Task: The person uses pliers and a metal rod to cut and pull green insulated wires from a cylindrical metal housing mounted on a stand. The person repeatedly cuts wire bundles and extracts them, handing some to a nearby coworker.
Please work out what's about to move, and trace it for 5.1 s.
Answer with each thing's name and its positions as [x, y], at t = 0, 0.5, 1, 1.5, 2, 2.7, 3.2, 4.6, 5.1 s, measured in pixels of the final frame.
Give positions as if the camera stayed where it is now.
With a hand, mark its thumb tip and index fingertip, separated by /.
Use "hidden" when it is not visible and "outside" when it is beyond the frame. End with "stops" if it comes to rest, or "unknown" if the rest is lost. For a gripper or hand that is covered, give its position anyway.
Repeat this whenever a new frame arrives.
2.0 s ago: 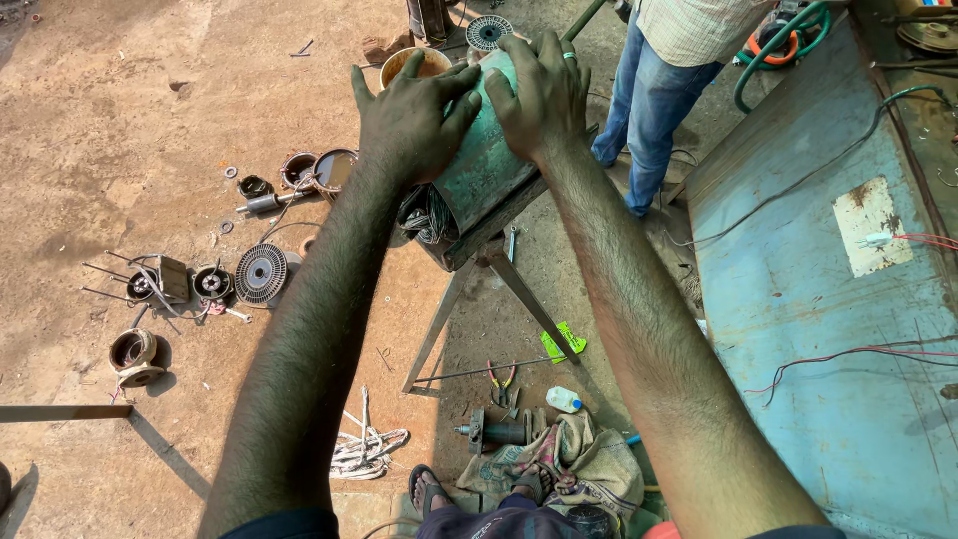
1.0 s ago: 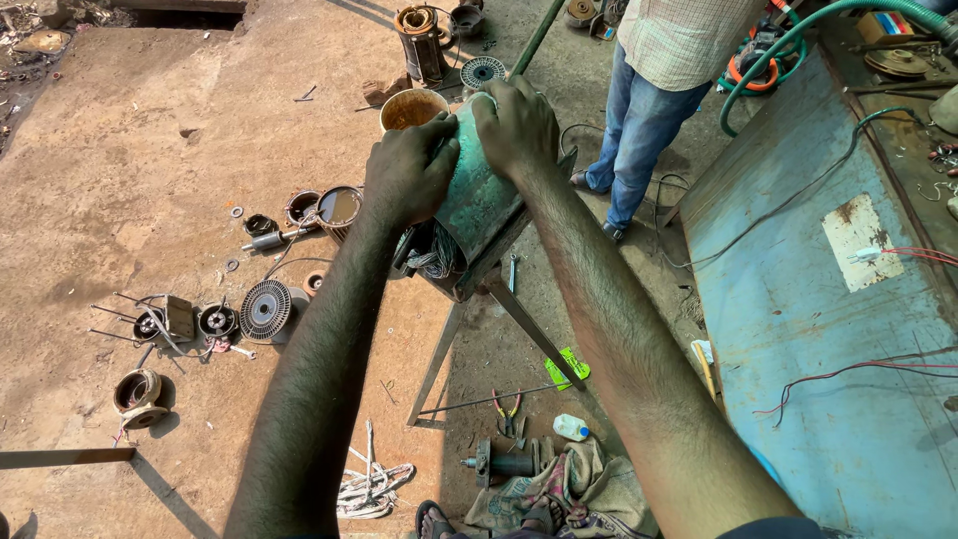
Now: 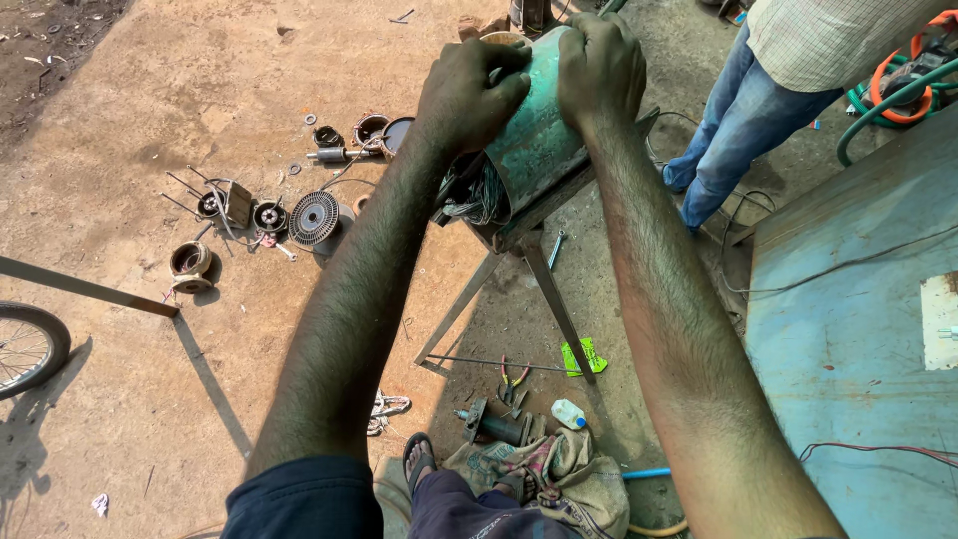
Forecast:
green cylindrical metal housing: [533, 127] [534, 131] [505, 144] [497, 152] [504, 151] [524, 146] [527, 143] [482, 164] [465, 161]
left hand: [525, 79]/[526, 59] [524, 79]/[525, 56] [495, 88]/[498, 59] [493, 92]/[502, 61] [496, 91]/[506, 64] [508, 88]/[513, 69] [511, 89]/[516, 70] [465, 110]/[471, 93] [434, 109]/[448, 82]
right hand: [579, 28]/[573, 19] [579, 31]/[571, 34] [542, 31]/[544, 23] [528, 37]/[542, 27] [535, 40]/[546, 31] [563, 44]/[574, 69] [564, 39]/[575, 62] [525, 45]/[529, 62] [508, 44]/[515, 70]

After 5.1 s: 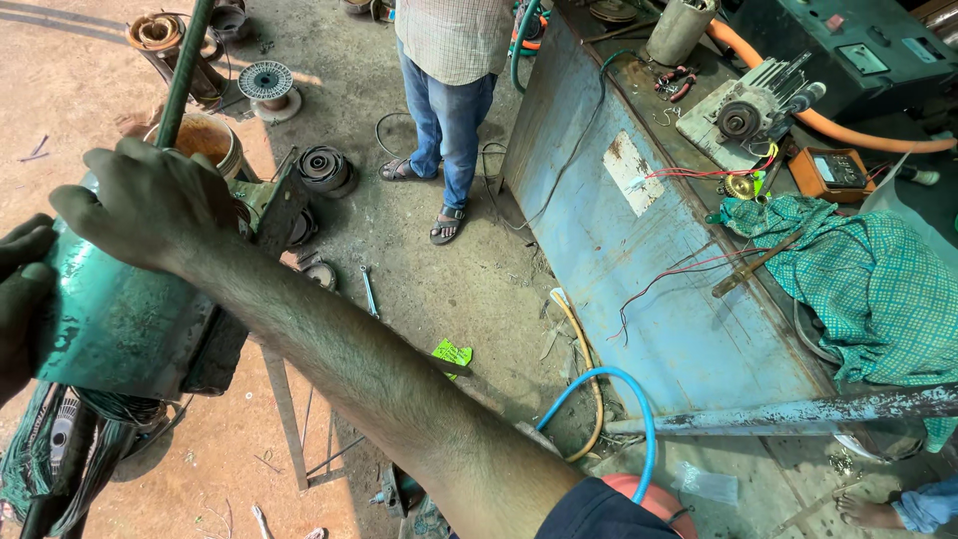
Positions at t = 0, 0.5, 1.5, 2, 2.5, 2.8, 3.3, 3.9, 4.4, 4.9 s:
green cylindrical metal housing: [123, 307] [119, 309] [117, 327] [163, 290] [166, 280] [165, 278] [166, 281] [151, 276] [153, 269] [144, 273]
bundle of green insulated wires: [60, 457] [60, 457] [60, 457] [60, 457] [60, 457] [60, 457] [60, 457] [60, 457] outside outside
left hand: [39, 276]/[45, 235] [33, 275]/[38, 236] [21, 288]/[21, 252] [73, 260]/[57, 239] [60, 255]/[56, 228] [65, 252]/[59, 230] [67, 256]/[74, 225] outside/[35, 404] [50, 408]/[83, 443] [34, 412]/[88, 427]
right hand: [53, 178]/[98, 194] [53, 182]/[104, 192] [57, 202]/[94, 183] unknown

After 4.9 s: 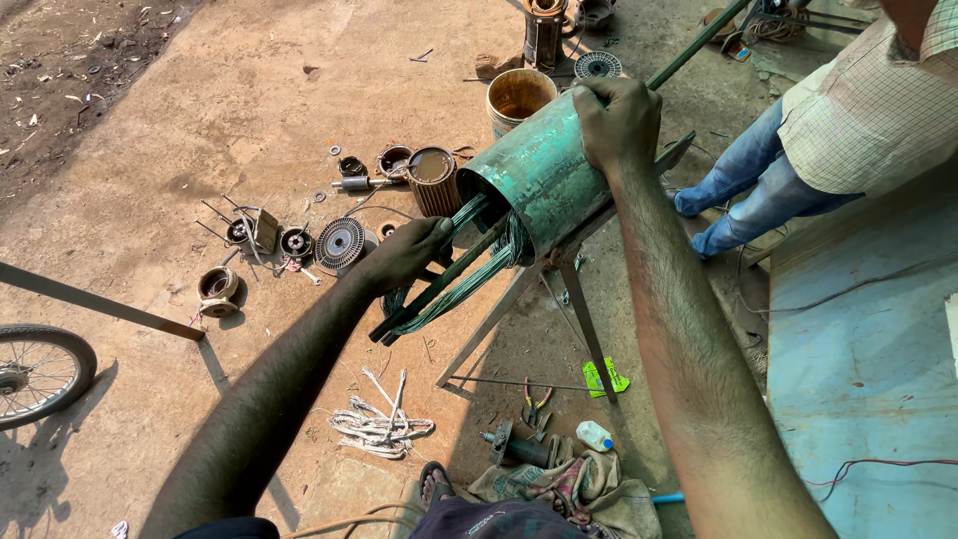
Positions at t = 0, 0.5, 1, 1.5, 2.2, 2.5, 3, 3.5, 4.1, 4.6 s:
bundle of green insulated wires: [442, 277] [433, 279] [431, 284] [429, 286] [420, 293] [411, 293] [415, 292] [406, 299] [396, 308] [385, 318]
left hand: [445, 220]/[447, 247] [447, 221]/[440, 253] [446, 225]/[439, 256] [448, 225]/[440, 257] [447, 226]/[448, 254] [438, 230]/[445, 249] [439, 230]/[444, 253] [428, 236]/[424, 269] [410, 248]/[406, 277] [404, 257]/[396, 282]
right hand: [586, 90]/[584, 86] [581, 87]/[579, 85] [584, 85]/[582, 103] [584, 86]/[584, 112] [583, 85]/[585, 91] [585, 85]/[584, 96] [584, 86]/[584, 92] [586, 84]/[585, 93] [585, 88]/[586, 99] [591, 88]/[595, 95]

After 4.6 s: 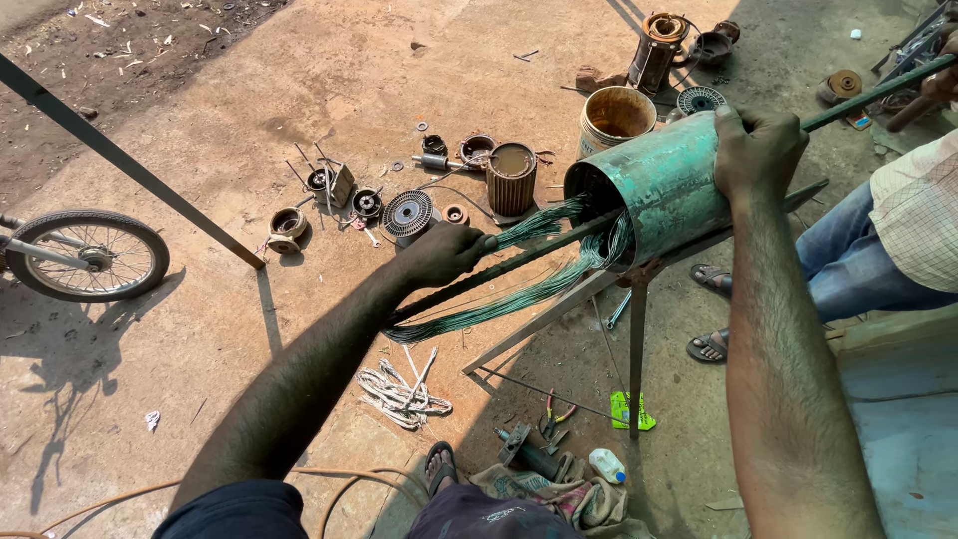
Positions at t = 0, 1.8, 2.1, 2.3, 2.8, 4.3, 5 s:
green cylindrical metal housing: [656, 192] [695, 177] [681, 192] [666, 209] stops
bundle of green insulated wires: [472, 284] [324, 389] [337, 378] [371, 363] [463, 330] [505, 373] [638, 400]
left hand: [493, 235]/[476, 257] [282, 395]/[298, 412] [300, 399]/[328, 415] [325, 398]/[363, 409] [469, 387]/[474, 388] [509, 424]/[510, 396] [322, 355]/[355, 359]
right hand: [726, 111]/[727, 119] [699, 130]/[701, 123] unknown

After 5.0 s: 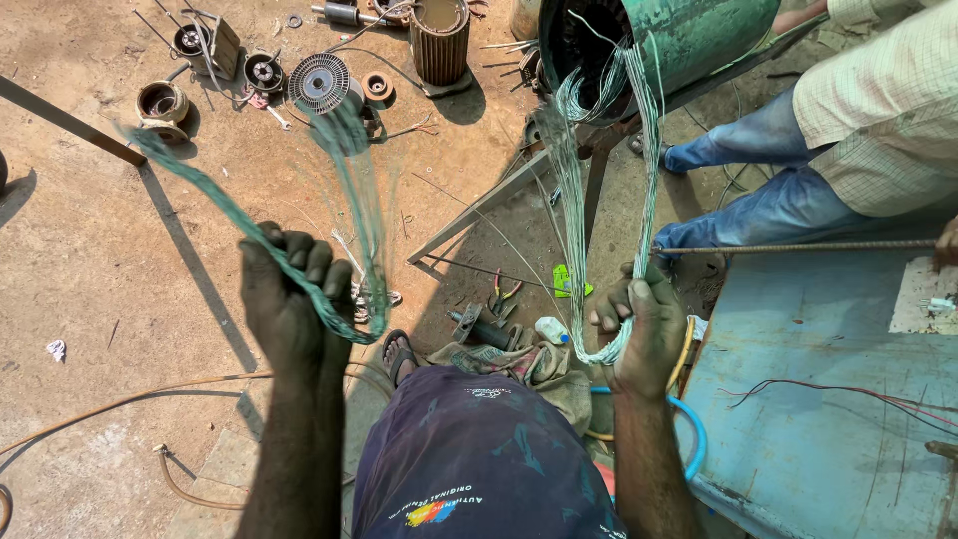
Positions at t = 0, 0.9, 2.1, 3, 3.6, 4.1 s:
bundle of green insulated wires: [611, 255] [763, 282] [842, 431] [911, 451] [872, 428] [900, 370]
smaller bundle of green insulated wires: [314, 247] [485, 267] hidden hidden hidden hidden
left hand: [248, 238]/[292, 240] [505, 265]/[510, 260] [437, 300]/[437, 301] [425, 329]/[410, 330] [417, 338]/[408, 336] [417, 338]/[407, 337]
right hand: [632, 284]/[615, 269] [619, 357]/[648, 321] [678, 400]/[711, 390] [696, 396]/[718, 389] [698, 398]/[722, 392] [728, 363]/[768, 360]

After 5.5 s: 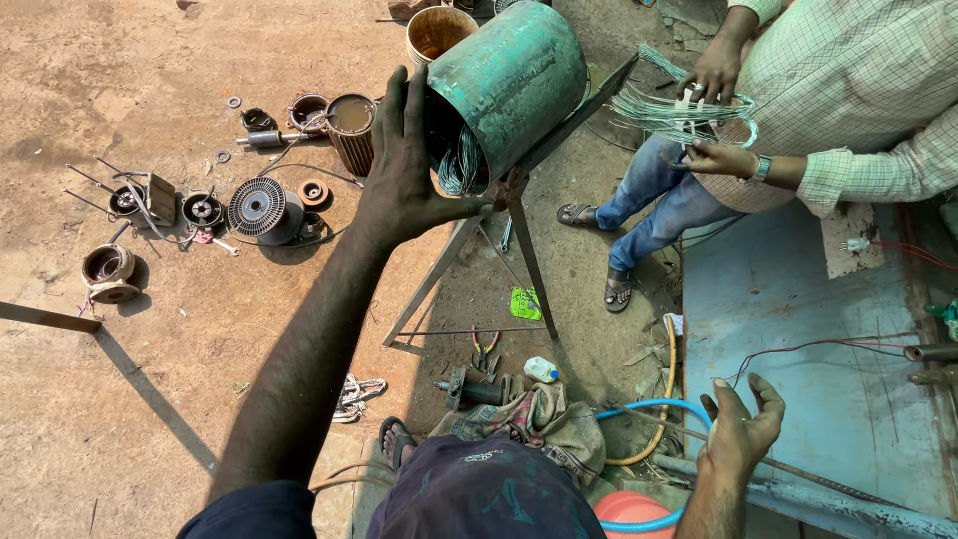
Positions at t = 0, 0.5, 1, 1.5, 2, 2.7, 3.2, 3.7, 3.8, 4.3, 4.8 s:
green cylindrical metal housing: [501, 90] [498, 87] [494, 87] [480, 100] [460, 100] [422, 74] [468, 68] [493, 72] [498, 73] [508, 82] [577, 166]
green metal swivel cradle: [576, 117] [576, 117] [576, 117] [572, 120] [583, 130] [569, 95] [564, 123] [553, 131] stops
left hand: [484, 208]/[408, 76] [461, 192]/[419, 61] [474, 193]/[405, 57] [474, 157]/[400, 59] [458, 158]/[388, 55] [385, 86]/outside outside unknown
right hand: [722, 386]/[754, 381] [734, 404]/[766, 400] [709, 370]/[738, 360] [721, 387]/[744, 375] [729, 399]/[745, 389] [663, 273]/[676, 252] [569, 236]/[588, 188] [578, 62]/outside [578, 54]/outside [593, 42]/[592, 34] [668, 135]/[662, 123]

